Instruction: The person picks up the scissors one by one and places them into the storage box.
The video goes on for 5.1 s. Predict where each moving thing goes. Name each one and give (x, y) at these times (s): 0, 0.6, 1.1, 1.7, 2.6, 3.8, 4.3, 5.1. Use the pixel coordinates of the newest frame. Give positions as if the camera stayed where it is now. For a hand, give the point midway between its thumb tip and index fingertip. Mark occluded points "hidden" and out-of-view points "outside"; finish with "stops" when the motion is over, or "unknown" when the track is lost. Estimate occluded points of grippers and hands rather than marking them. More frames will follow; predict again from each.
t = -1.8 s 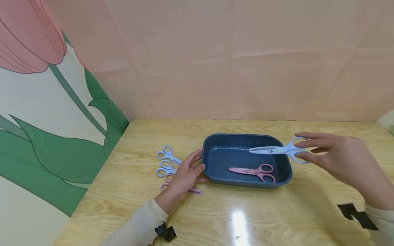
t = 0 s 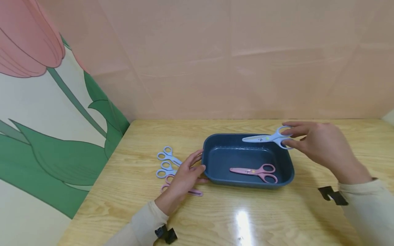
light blue scissors: (272, 138) (274, 141) (273, 145) (274, 147) (269, 148) (262, 150) (260, 150) (254, 156)
right hand: (290, 139) (291, 140) (289, 144) (289, 146) (285, 148) (282, 151) (281, 152) (279, 150)

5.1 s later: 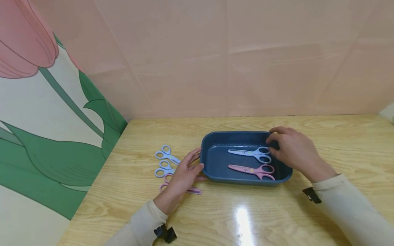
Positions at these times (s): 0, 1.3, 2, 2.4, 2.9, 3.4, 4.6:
left hand: (210, 156) (210, 157) (210, 157) (210, 156) (209, 157) (200, 154) (174, 184)
right hand: (277, 148) (296, 150) (294, 152) stops

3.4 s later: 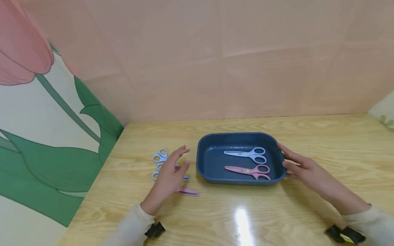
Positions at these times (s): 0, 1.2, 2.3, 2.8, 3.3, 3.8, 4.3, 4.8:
pink scissors: (180, 191) (180, 191) (176, 187) (179, 179) (180, 175) (180, 175) (179, 172) (177, 169)
left hand: (197, 155) (172, 186) (173, 188) (176, 181) (178, 177) (179, 176) (178, 173) (175, 171)

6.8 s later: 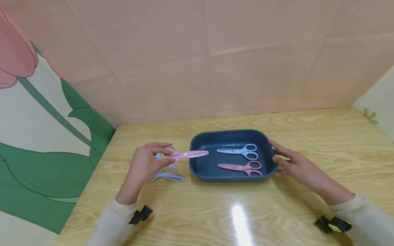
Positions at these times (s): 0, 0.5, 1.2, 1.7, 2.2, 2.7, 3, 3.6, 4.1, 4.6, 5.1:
pink scissors: (183, 155) (191, 157) (195, 159) (196, 161) (200, 166) (204, 165) (206, 163) (209, 163) (214, 164) stops
left hand: (182, 158) (190, 158) (194, 160) (196, 161) (198, 165) (203, 163) (205, 163) (208, 162) (212, 163) stops

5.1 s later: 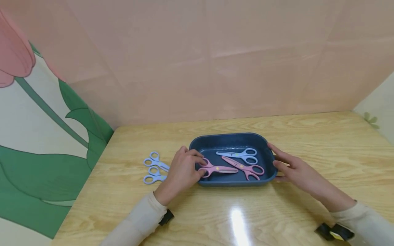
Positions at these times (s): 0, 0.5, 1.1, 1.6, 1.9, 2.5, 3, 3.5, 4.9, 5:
left hand: (213, 168) (215, 169) (214, 171) (211, 166) (197, 162) (171, 168) (162, 170) (160, 176) (162, 179) (162, 178)

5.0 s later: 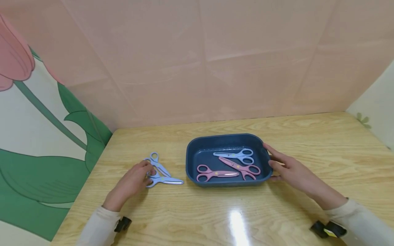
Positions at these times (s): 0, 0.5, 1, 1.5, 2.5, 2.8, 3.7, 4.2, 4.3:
light blue scissors: (162, 180) (164, 176) (165, 176) (165, 172) (165, 170) (165, 169) (165, 166) (163, 164) (162, 163)
left hand: (160, 179) (163, 175) (163, 175) (164, 173) (163, 172) (163, 170) (162, 168) (160, 167) (159, 166)

